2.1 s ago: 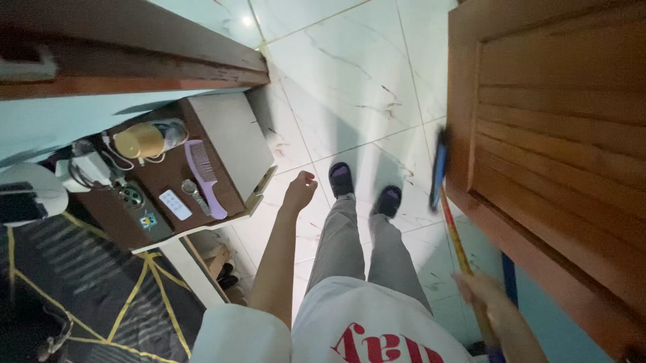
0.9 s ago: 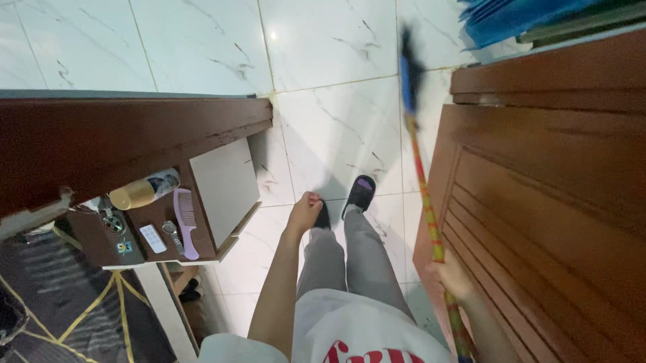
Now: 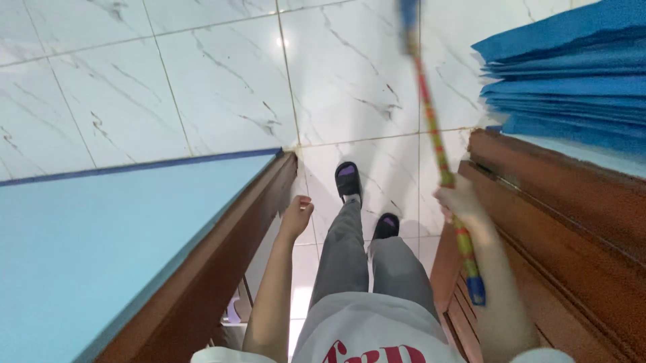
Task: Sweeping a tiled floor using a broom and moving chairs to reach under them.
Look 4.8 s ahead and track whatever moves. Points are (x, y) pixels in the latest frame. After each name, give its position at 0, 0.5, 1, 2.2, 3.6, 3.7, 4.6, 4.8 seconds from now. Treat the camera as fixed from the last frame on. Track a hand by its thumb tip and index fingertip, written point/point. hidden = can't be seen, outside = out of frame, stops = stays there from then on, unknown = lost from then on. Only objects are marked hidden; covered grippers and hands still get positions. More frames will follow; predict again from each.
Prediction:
broom with blue head and multicolored handle: (434, 131) (500, 130) (444, 55) outside outside outside (297, 52) (261, 42)
left hand: (311, 205)/(307, 200) (314, 206)/(309, 201) (424, 122)/(415, 118) (403, 117)/(395, 117) (346, 101)/(343, 107) (356, 86)/(354, 92) (391, 119)/(391, 126) (391, 114)/(390, 121)
right hand: (435, 193)/(439, 190) (479, 167)/(476, 172) (481, 116)/(480, 114) (427, 24)/(432, 22) outside outside (319, 25)/(324, 16) (286, 34)/(288, 32)

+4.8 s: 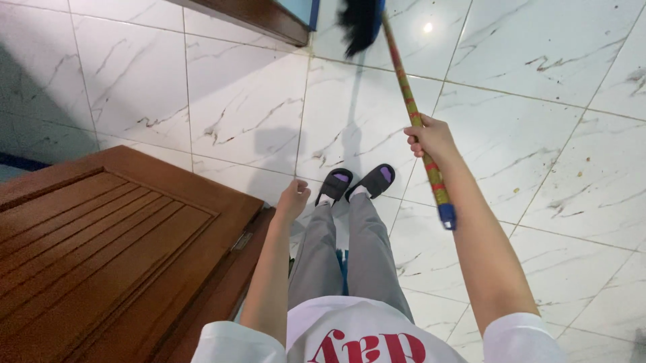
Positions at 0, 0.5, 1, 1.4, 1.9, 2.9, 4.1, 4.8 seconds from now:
broom with blue head and multicolored handle: (409, 101) (323, 236) (430, 152) (428, 119) (402, 230) (468, 304) (480, 323) (514, 286)
left hand: (308, 190)/(303, 185) (309, 189)/(305, 184) (299, 193)/(295, 188) (312, 204)/(309, 200) (331, 193)/(326, 185) (377, 173)/(374, 165) (407, 181)/(405, 172) (456, 245)/(451, 237)
right hand: (404, 132)/(405, 130) (358, 282)/(351, 273) (441, 177)/(441, 166) (426, 163)/(434, 139) (418, 259)/(413, 245) (422, 352)/outside (416, 354)/(417, 354) (477, 297)/(477, 301)

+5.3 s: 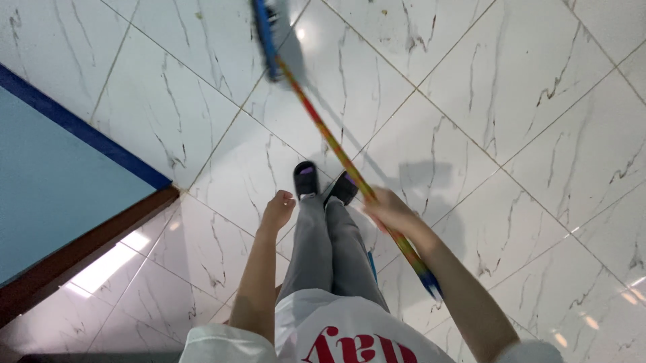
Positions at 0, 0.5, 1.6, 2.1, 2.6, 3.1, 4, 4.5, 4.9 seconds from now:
broom with blue head and multicolored handle: (333, 143) (523, 183) (463, 47) outside outside (620, 21) outside outside outside
left hand: (293, 200)/(289, 196) (322, 169)/(319, 165) (323, 92)/(318, 88) (420, 74)/(412, 75) (395, 87)/(385, 88) (405, 57)/(394, 58) outside outside outside
right hand: (362, 203)/(368, 207) (506, 243)/(509, 249) (488, 132)/(492, 127) (643, 69)/(642, 77) (461, 22)/(467, 19) (642, 120)/outside outside outside outside

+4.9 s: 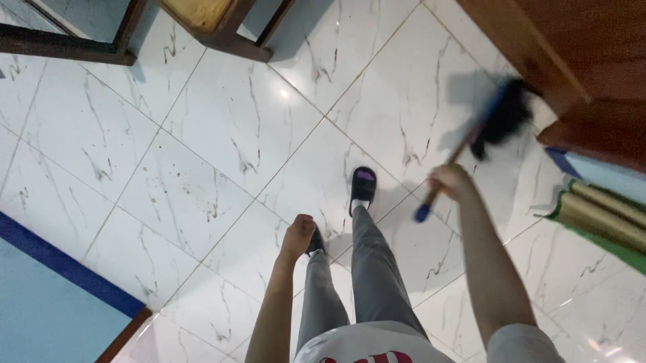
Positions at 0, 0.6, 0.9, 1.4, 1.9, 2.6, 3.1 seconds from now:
broom with blue head and multicolored handle: (462, 146) (370, 130) (420, 129) (332, 107) (391, 53) outside outside
wooden chair with tan seat: (217, 18) (217, 18) (217, 18) (217, 18) (217, 18) outside outside
left hand: (313, 224)/(310, 218) (307, 218)/(303, 213) (284, 205)/(279, 200) (238, 102)/(245, 108) outside unknown
right hand: (432, 169)/(433, 171) (394, 186)/(396, 180) (445, 188)/(452, 182) (349, 158)/(353, 156) (396, 82)/(388, 75) (413, 11)/(400, 16) (432, 4)/(427, 2)

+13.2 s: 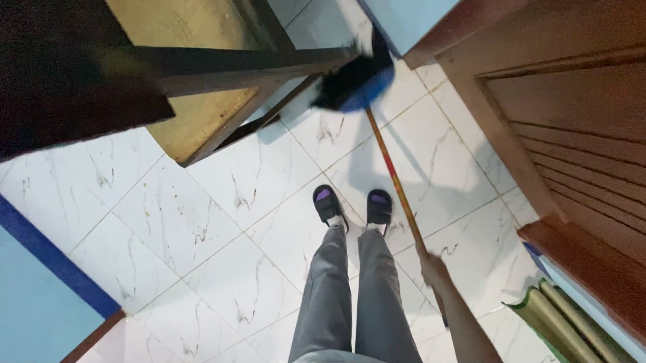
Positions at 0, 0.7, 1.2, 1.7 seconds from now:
broom with blue head and multicolored handle: (396, 182) (427, 218) (466, 221) (402, 224)
wooden chair with tan seat: hidden (204, 33) (215, 27) (223, 23)
right hand: (417, 243)/(418, 263) (468, 316)/(474, 327) (481, 285)/(493, 288) (435, 283)/(438, 275)

